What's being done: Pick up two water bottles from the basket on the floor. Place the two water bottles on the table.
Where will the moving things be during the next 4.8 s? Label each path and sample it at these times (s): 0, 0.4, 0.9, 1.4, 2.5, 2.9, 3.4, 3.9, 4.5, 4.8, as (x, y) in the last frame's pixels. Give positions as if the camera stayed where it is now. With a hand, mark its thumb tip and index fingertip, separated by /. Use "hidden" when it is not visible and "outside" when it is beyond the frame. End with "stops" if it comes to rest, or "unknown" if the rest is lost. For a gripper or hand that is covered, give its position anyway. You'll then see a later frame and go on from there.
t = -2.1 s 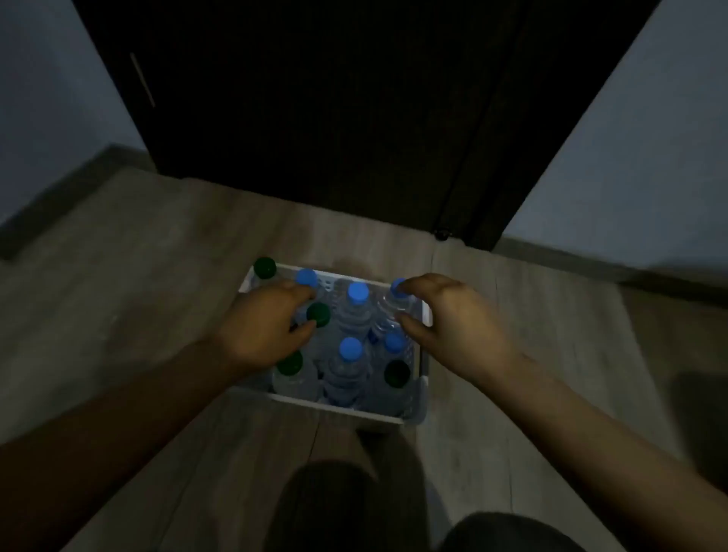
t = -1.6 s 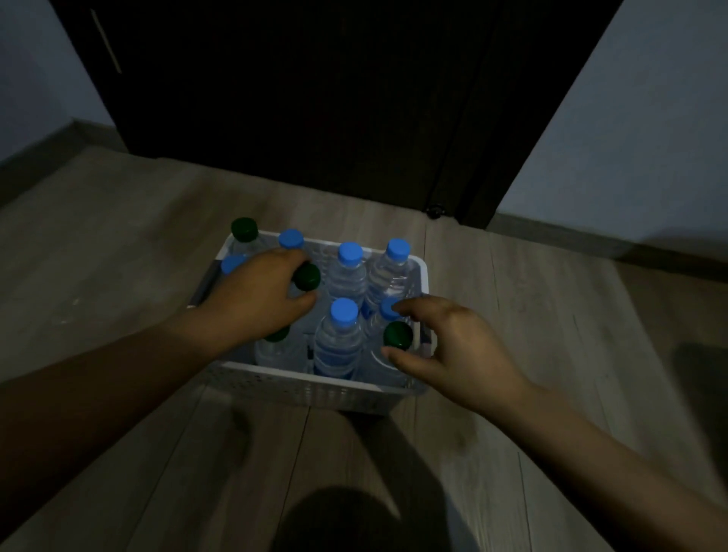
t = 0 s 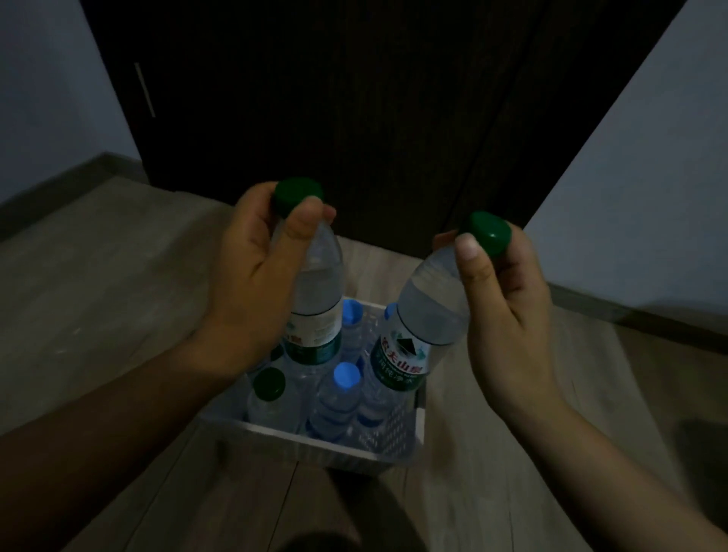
green-capped water bottle: (311, 298) (323, 180) hidden hidden hidden hidden hidden hidden hidden hidden
green-capped water bottle: (417, 327) (441, 191) hidden hidden hidden hidden hidden hidden hidden hidden
left hand: (307, 197)/(318, 193) (321, 47)/(346, 82) unknown
right hand: (466, 237)/(448, 235) (503, 56)/(468, 85) unknown

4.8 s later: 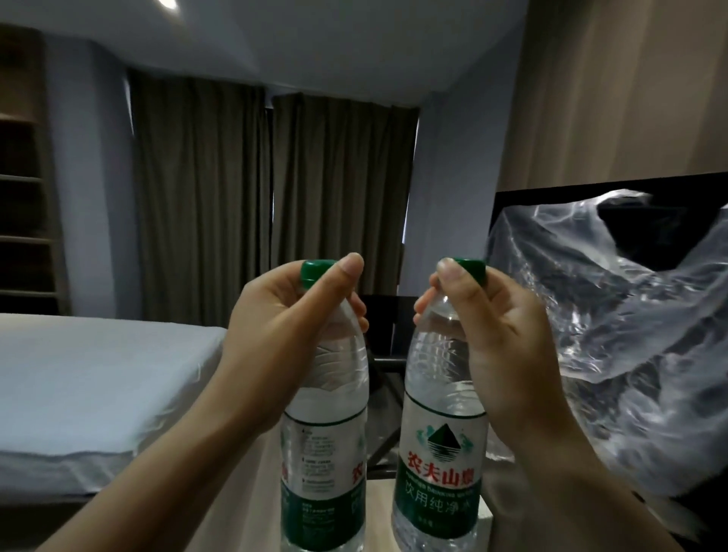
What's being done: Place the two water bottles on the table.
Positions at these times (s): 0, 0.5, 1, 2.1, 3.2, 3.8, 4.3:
green-capped water bottle: (325, 421) (304, 298) (325, 275) (312, 249) (330, 240) (348, 246) (370, 263)
green-capped water bottle: (444, 415) (348, 290) (353, 265) (326, 247) (340, 240) (358, 247) (379, 256)
left hand: (359, 260)/(363, 303) (320, 243)/(323, 260) (329, 240)/(330, 254) (320, 234)/(321, 243) (340, 234)/(340, 239) (356, 241)/(356, 246) (375, 263)/(374, 262)
right hand: (448, 267)/(428, 292) (366, 242)/(360, 254) (362, 242)/(358, 249) (339, 238)/(338, 243) (352, 236)/(352, 240) (369, 244)/(368, 247) (385, 257)/(386, 258)

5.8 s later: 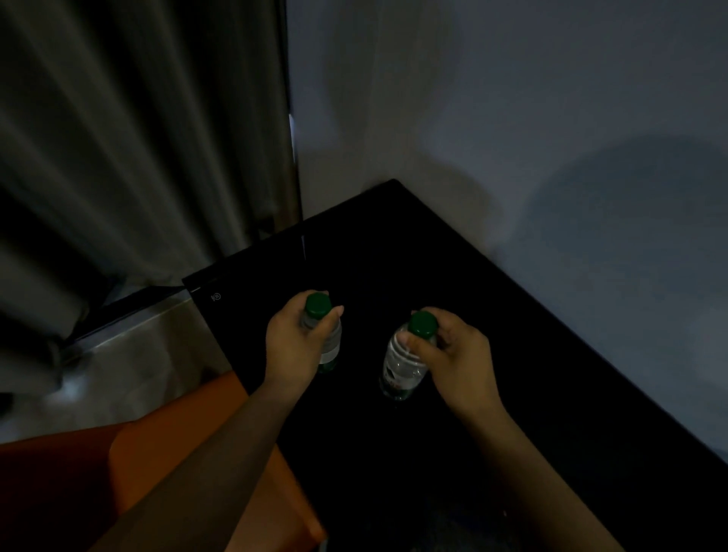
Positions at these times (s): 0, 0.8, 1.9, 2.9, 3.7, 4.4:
green-capped water bottle: (406, 359) (384, 328) (393, 337) hidden hidden hidden
left hand: (334, 312)/(330, 294) (335, 310)/(332, 308) (390, 377)/(388, 336) outside unknown
right hand: (403, 331)/(411, 327) (383, 304)/(389, 295) (454, 411)/(461, 393) outside unknown

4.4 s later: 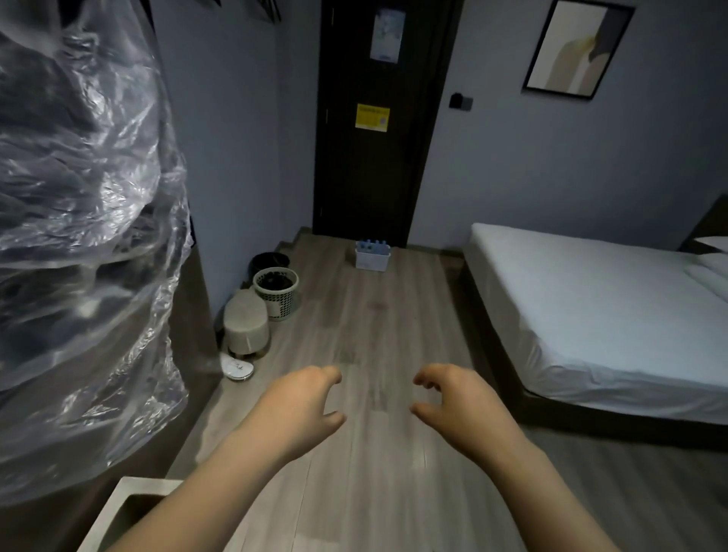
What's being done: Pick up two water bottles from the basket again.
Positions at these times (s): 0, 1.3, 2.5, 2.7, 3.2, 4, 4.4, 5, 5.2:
left hand: (350, 402)/(344, 369) (360, 206)/(357, 201) (376, 178)/(373, 177) (373, 174)/(371, 173) (373, 171)/(371, 171) (375, 184)/(372, 185) (369, 205)/(367, 206) (363, 236)/(362, 236) (363, 242)/(362, 242)
right hand: (408, 398)/(409, 370) (381, 214)/(384, 210) (390, 186)/(391, 185) (386, 182)/(387, 181) (386, 179)/(387, 178) (388, 187)/(388, 188) (381, 206)/(381, 206) (371, 238)/(372, 238) (370, 245)/(371, 244)

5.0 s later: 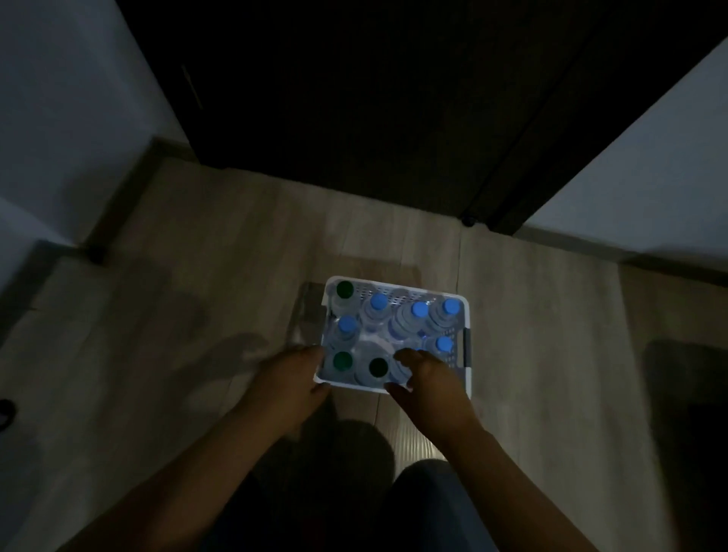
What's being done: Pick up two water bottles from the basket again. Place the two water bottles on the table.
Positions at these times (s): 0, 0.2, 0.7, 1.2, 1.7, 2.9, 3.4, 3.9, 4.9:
left hand: (332, 377)/(327, 368) (337, 373)/(335, 356) (350, 367)/(347, 351) (351, 368)/(349, 345) (342, 367)/(341, 351) unknown
right hand: (384, 384)/(390, 359) (376, 375)/(382, 353) (369, 378)/(374, 352) (370, 373)/(374, 350) (381, 362)/(386, 344) unknown

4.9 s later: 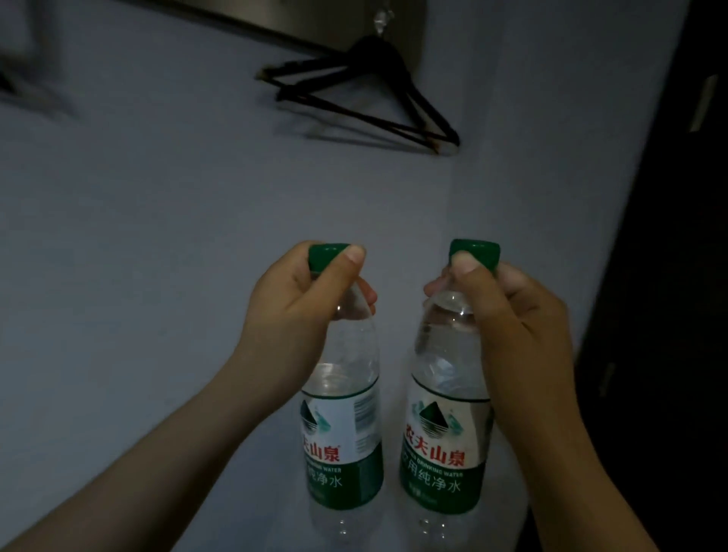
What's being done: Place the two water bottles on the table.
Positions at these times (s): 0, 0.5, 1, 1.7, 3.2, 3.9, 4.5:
green-capped water bottle: (341, 395) outside hidden hidden hidden hidden hidden
green-capped water bottle: (448, 395) (62, 449) hidden hidden hidden hidden hidden
left hand: (355, 249)/(364, 278) outside unknown
right hand: (467, 261)/(436, 277) (32, 255)/(19, 274) unknown

